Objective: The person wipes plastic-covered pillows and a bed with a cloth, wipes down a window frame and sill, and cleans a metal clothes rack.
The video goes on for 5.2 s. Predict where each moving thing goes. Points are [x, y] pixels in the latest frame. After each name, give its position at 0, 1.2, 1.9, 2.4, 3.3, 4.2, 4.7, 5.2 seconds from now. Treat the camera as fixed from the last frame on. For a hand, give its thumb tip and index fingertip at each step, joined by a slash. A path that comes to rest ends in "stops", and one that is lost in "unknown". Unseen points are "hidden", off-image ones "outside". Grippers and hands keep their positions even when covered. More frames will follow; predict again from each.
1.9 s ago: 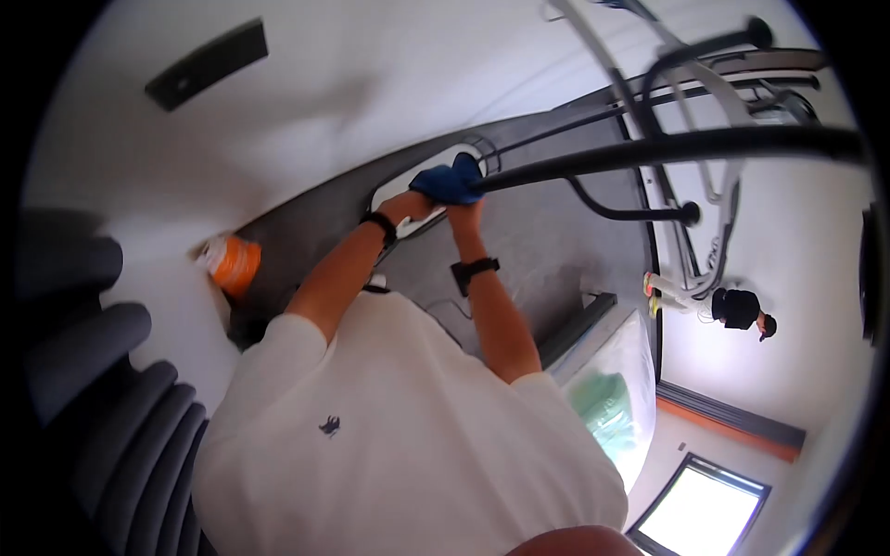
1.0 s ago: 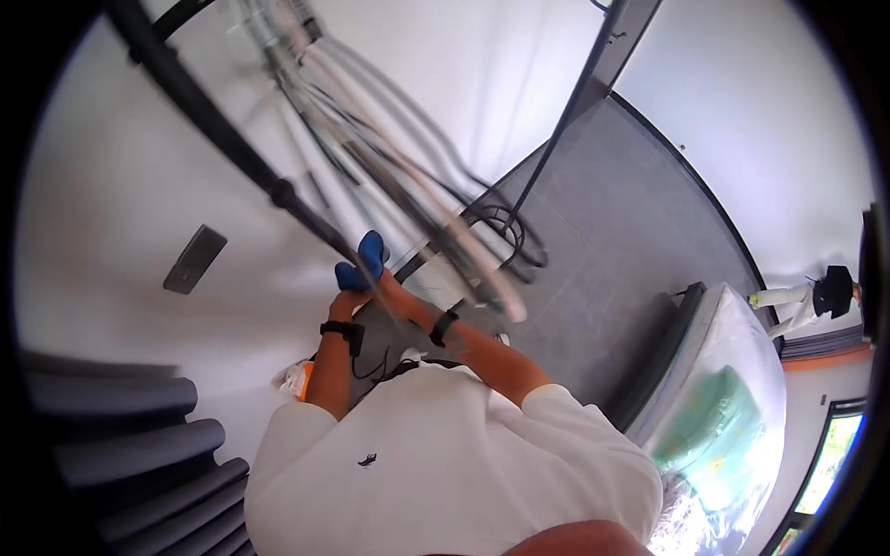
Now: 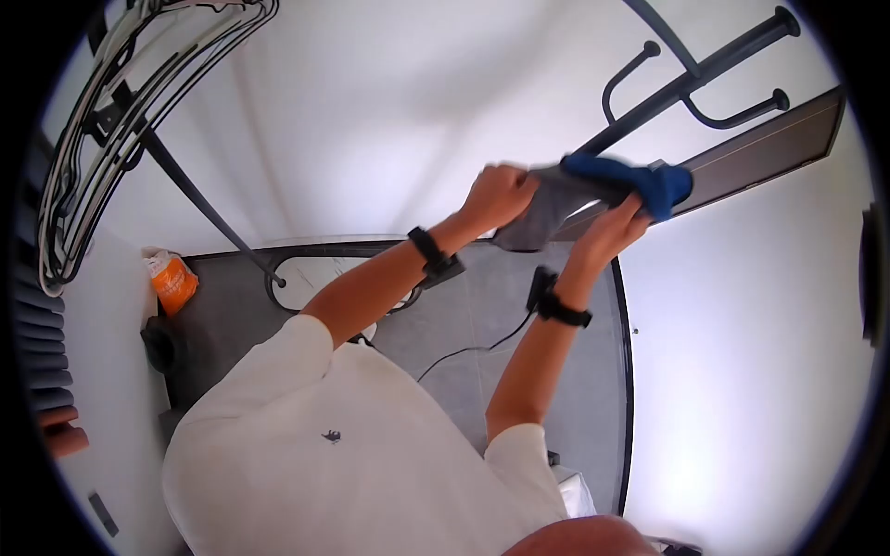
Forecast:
blue and gray cleaning cloth: [595, 188] [511, 177] [536, 148] [490, 207] [492, 199] [484, 178] [400, 222] hidden
left hand: [537, 157]/[532, 182] [598, 330]/[610, 309] [673, 333]/[687, 297] [685, 295]/[697, 259] [536, 204]/[532, 190] [488, 228]/[483, 204] [433, 250]/[427, 225] unknown
right hand: [645, 179]/[635, 169] [524, 155]/[531, 142] [561, 126]/[552, 116] [493, 189]/[494, 183] [497, 189]/[496, 185] [487, 166]/[481, 167] [414, 213]/[412, 205] unknown

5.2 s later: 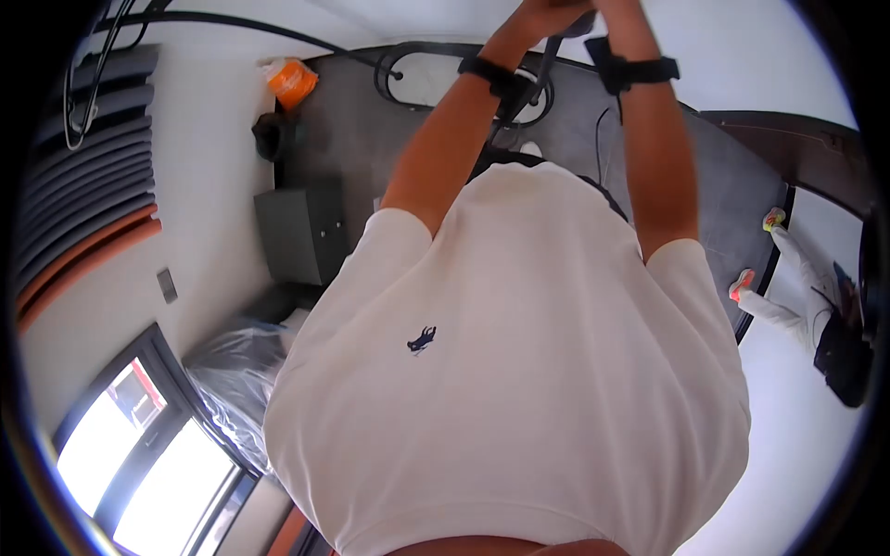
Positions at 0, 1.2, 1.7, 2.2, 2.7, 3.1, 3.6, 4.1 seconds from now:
blue and gray cleaning cloth: hidden outside [625, 9] [592, 6] [539, 33] [533, 58] [549, 80] [408, 299]

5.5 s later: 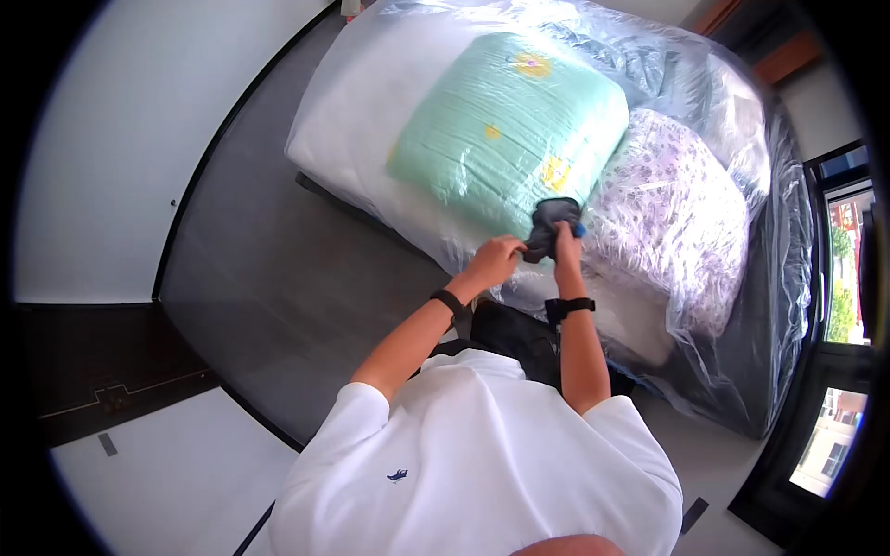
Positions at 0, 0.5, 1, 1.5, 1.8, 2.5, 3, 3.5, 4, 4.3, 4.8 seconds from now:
blue and gray cleaning cloth: [553, 227] [487, 139] [563, 124] [541, 105] [587, 112] [575, 72] [522, 64] [450, 115] [431, 112] [518, 46] [496, 34]
left hand: [513, 246]/[525, 232] [464, 130]/[463, 111] [473, 134]/[460, 115] [490, 86]/[482, 66] [509, 105]/[500, 72] [501, 104]/[494, 72] [494, 89]/[493, 55] [485, 121]/[463, 110] [436, 117]/[422, 108] [520, 68]/[522, 50] [502, 42]/[496, 32]
right hand: [557, 220]/[552, 220] [494, 139]/[498, 145] [558, 117]/[566, 125] [549, 118]/[552, 91] [586, 112]/[603, 96] [581, 87]/[577, 70] [519, 89]/[525, 67] [539, 108]/[541, 79] [510, 91]/[528, 85] [508, 106]/[523, 94] [506, 98]/[525, 100]

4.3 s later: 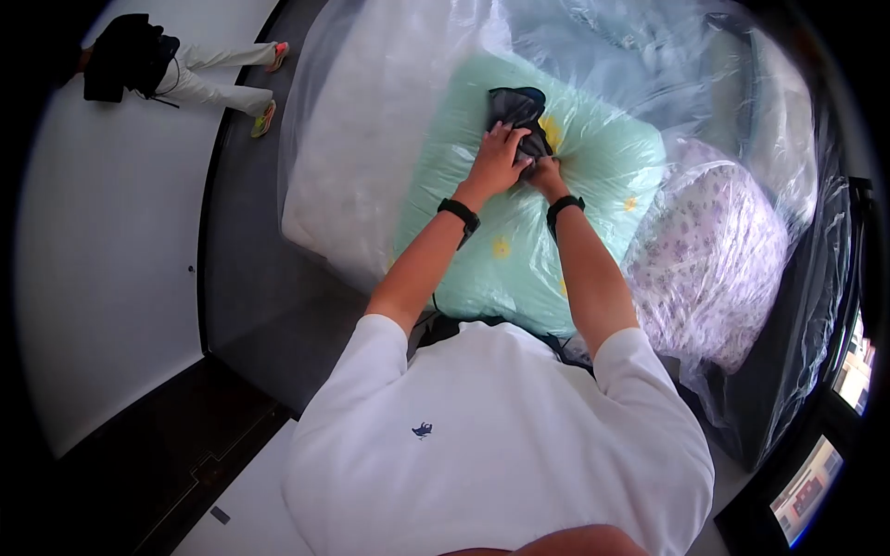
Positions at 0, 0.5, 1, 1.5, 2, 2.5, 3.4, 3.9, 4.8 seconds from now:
blue and gray cleaning cloth: [519, 120] [482, 71] [486, 121] [495, 160] [456, 160] [615, 199] [663, 217] [759, 269] [770, 312]
left hand: [525, 157]/[524, 128] [493, 84]/[481, 65] [486, 144]/[483, 124] [488, 181]/[487, 161] [442, 166]/[445, 160] [571, 196]/[564, 172] [626, 214]/[624, 199] [731, 271]/[729, 243] [707, 267]/[709, 235]
right hand: [514, 168]/[531, 144] [510, 160]/[534, 148] [513, 161]/[539, 144] [517, 158]/[539, 146] [457, 194]/[456, 157] [610, 225]/[606, 200] [664, 244]/[662, 221] [752, 279]/[755, 268] [760, 309]/[768, 301]

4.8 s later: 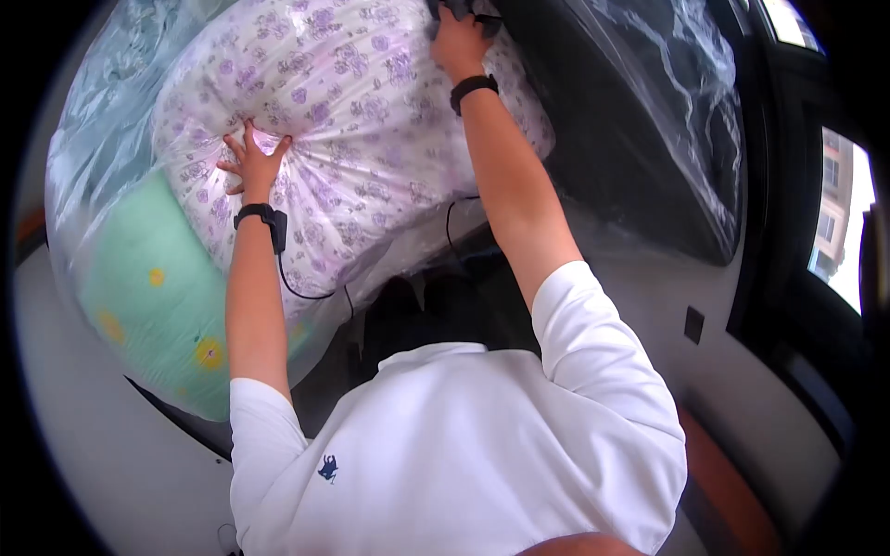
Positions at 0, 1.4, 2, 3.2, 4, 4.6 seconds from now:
blue and gray cleaning cloth: [470, 14] hidden [739, 199] [769, 73] [766, 87] [762, 268]

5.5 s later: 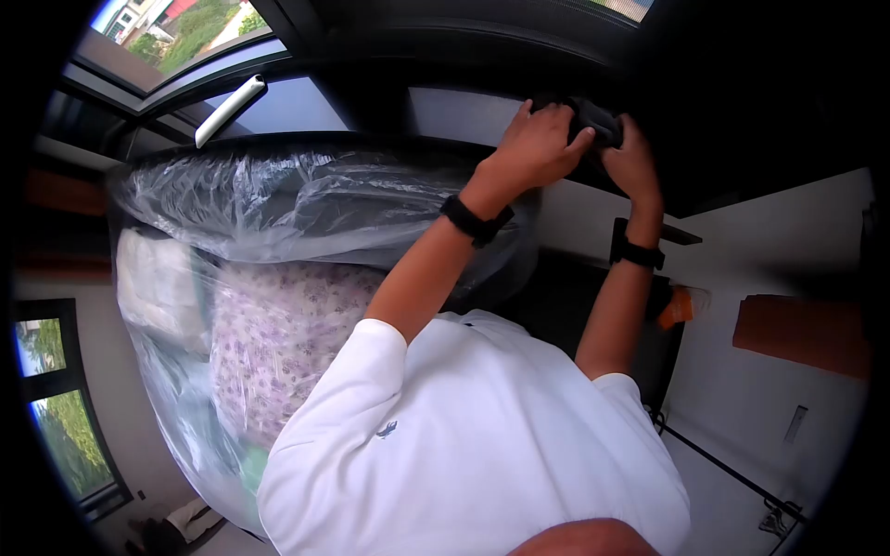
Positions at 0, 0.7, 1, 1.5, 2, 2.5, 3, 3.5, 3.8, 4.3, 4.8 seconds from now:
blue and gray cleaning cloth: [584, 122] [469, 121] [612, 185] [654, 231] [721, 210] [644, 172] [719, 125] [661, 125] [614, 155] [579, 147] [611, 143]
left hand: [588, 140]/[566, 116] [457, 111]/[405, 73] [615, 181]/[588, 115] [659, 212]/[664, 166] [686, 197]/[673, 150] [637, 198]/[630, 157] [634, 218]/[645, 176] [612, 191]/[627, 156] [586, 185]/[604, 155] [557, 170]/[569, 112] [565, 167]/[589, 108]
right hand: [598, 136]/[608, 116] [463, 165]/[468, 145] [589, 217]/[601, 205] [644, 246]/[661, 232] [714, 205]/[737, 195] [654, 195]/[669, 163] [773, 82]/[771, 51] [706, 76]/[716, 54] [641, 115]/[658, 111] [576, 110]/[601, 127] [599, 93]/[637, 105]

